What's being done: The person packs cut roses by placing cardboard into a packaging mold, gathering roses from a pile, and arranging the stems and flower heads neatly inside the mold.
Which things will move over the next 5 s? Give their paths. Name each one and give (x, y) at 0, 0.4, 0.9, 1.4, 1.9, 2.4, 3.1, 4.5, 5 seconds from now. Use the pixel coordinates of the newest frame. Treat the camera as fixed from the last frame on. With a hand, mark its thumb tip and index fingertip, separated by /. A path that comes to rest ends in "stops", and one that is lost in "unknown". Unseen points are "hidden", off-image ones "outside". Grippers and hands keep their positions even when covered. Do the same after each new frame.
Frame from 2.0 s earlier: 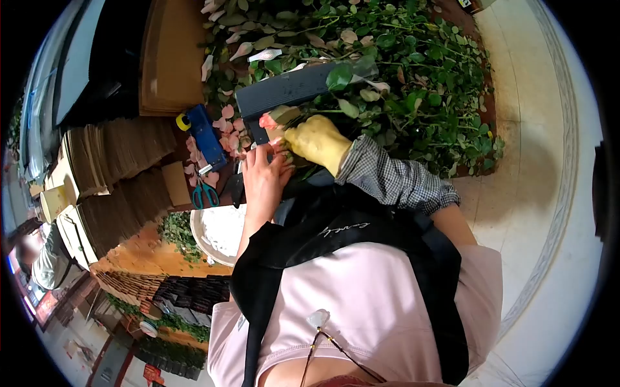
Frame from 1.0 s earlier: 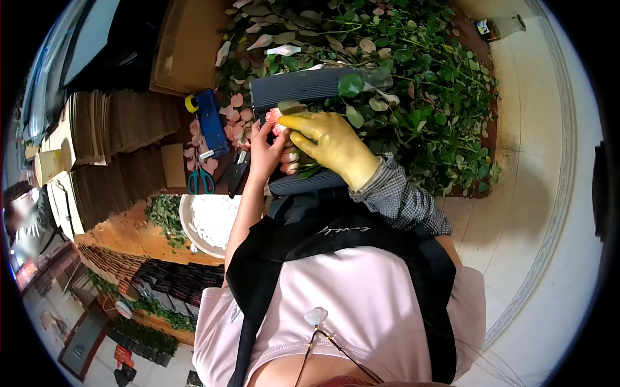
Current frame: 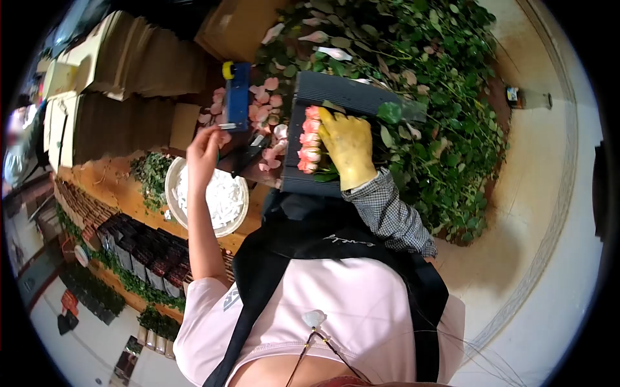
small brown cardboard piece: (184, 126) (185, 121) (306, 153) (319, 145) (320, 140) (323, 132) hidden hidden hidden
black corrugated wrapping sheet: (339, 104) (339, 104) (339, 104) (339, 104) (344, 139) (332, 160) (335, 148) (326, 138) (335, 141)
black stapler: (250, 155) (250, 155) hidden hidden hidden hidden hidden (249, 147) (277, 150)
bunch of pink roses: (311, 140) (310, 142) (323, 116) hidden hidden hidden hidden hidden hidden
left hand: (218, 132)/(220, 127) (194, 126)/(175, 120) (296, 151)/(290, 129) (320, 166)/(330, 126) (315, 156)/(327, 128) (320, 145)/(324, 122) (308, 162)/(323, 128) (245, 163)/(239, 147) (264, 179)/(264, 141)
right hand: (327, 124)/(327, 114) (325, 141)/(325, 120) (325, 160)/(320, 147) (328, 132)/(328, 131) (360, 195)/(355, 175) (338, 161)/(346, 158) (348, 120)/(346, 94) (323, 157)/(309, 138) (325, 155)/(313, 141)

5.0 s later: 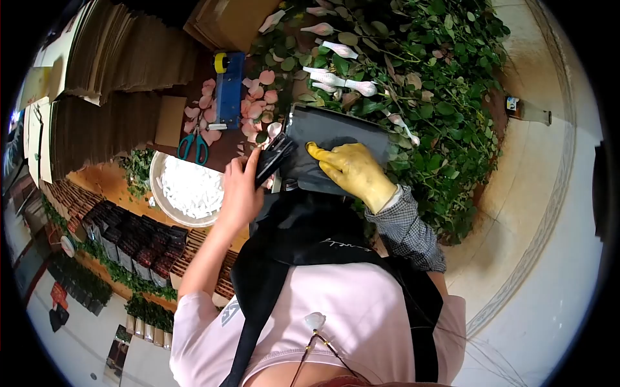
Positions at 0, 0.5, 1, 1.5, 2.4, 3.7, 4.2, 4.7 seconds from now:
black corrugated wrapping sheet: (335, 150) (326, 150) (318, 152) (320, 149) (333, 145) stops
black stapler: (273, 158) (263, 177) (260, 176) (246, 148) (269, 125) (373, 183) (388, 194) (259, 182)
left hand: (258, 187)/(259, 147) (260, 197)/(254, 169) (238, 176)/(239, 169) (252, 167)/(257, 160) (278, 127)/(276, 139) (339, 170)/(348, 165) (332, 165)/(336, 158) (274, 201)/(262, 183)
right hand: (324, 166)/(313, 150) (323, 163)/(309, 148) (320, 165)/(308, 148) (324, 163)/(309, 147) (324, 159)/(314, 142) (371, 209)/(375, 193) (385, 213)/(376, 200) (284, 233)/(280, 204)

